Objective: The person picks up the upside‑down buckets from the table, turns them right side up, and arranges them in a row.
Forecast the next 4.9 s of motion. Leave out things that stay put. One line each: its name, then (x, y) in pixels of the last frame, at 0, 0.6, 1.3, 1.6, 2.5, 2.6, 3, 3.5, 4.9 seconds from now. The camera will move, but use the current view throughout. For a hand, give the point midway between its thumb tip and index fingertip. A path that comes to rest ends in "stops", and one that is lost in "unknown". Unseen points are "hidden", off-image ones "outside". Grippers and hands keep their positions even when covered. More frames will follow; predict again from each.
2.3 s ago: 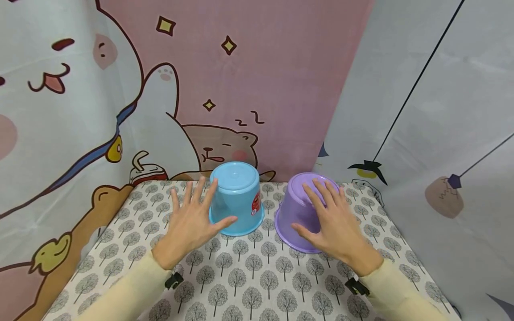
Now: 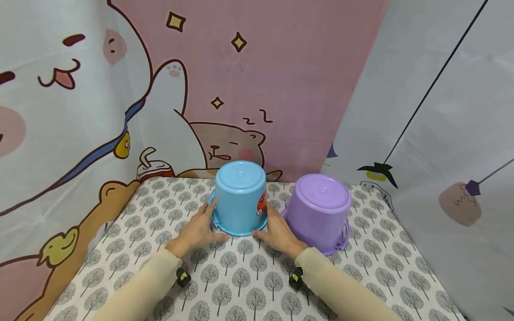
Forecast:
light blue plastic bucket: (241, 199) (239, 197) (239, 193) (235, 189) (237, 191) (237, 194) (238, 198) (237, 198) (224, 189)
left hand: (227, 218) (225, 216) (223, 211) (217, 207) (211, 193) (211, 193) (211, 199) (210, 202) (201, 192)
right hand: (266, 216) (264, 214) (267, 212) (267, 209) (272, 203) (273, 201) (276, 197) (277, 193) (258, 188)

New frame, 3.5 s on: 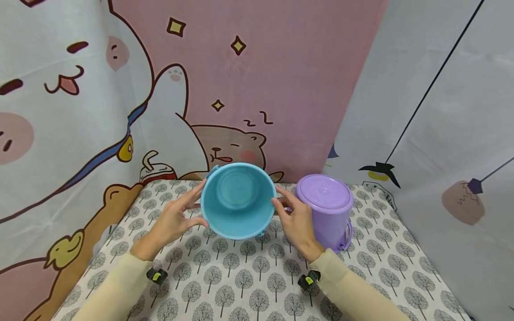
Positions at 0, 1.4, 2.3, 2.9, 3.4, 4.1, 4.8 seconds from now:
light blue plastic bucket: (239, 199) (225, 191) (221, 196) stops
left hand: (212, 204) (203, 194) (202, 195) (200, 194) (216, 196) (245, 209) (264, 221)
right hand: (278, 194) (259, 189) (253, 184) (255, 186) (263, 197) (289, 223) (303, 238)

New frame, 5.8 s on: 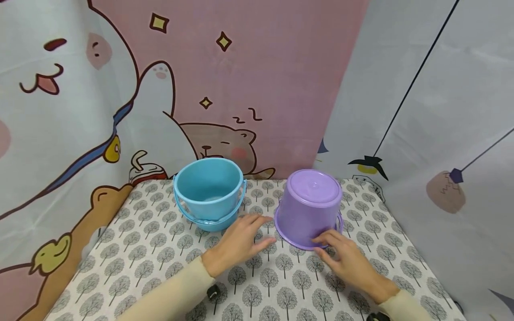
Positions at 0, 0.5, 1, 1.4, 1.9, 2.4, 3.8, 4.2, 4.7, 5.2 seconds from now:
purple plastic bucket: (309, 209) (309, 209) (309, 209) (309, 209) (309, 208) (308, 204) (318, 185) stops
left hand: (280, 230) (283, 221) (286, 218) (292, 217) (294, 216) (295, 212) (294, 193) (291, 189) (288, 189) (286, 194)
right hand: (320, 248) (336, 245) (339, 243) (337, 241) (337, 235) (339, 234) (359, 215) stops

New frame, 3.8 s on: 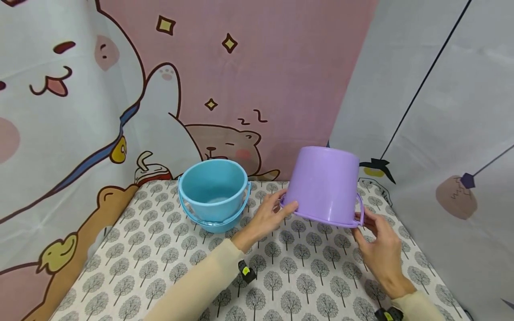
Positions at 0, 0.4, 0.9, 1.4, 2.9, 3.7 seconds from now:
purple plastic bucket: (324, 187) (325, 183) (325, 180) (323, 183) (310, 198) (301, 200)
left hand: (299, 195) (295, 192) (292, 191) (290, 196) (281, 206) (276, 198)
right hand: (365, 219) (368, 217) (368, 216) (366, 216) (352, 219) (338, 206)

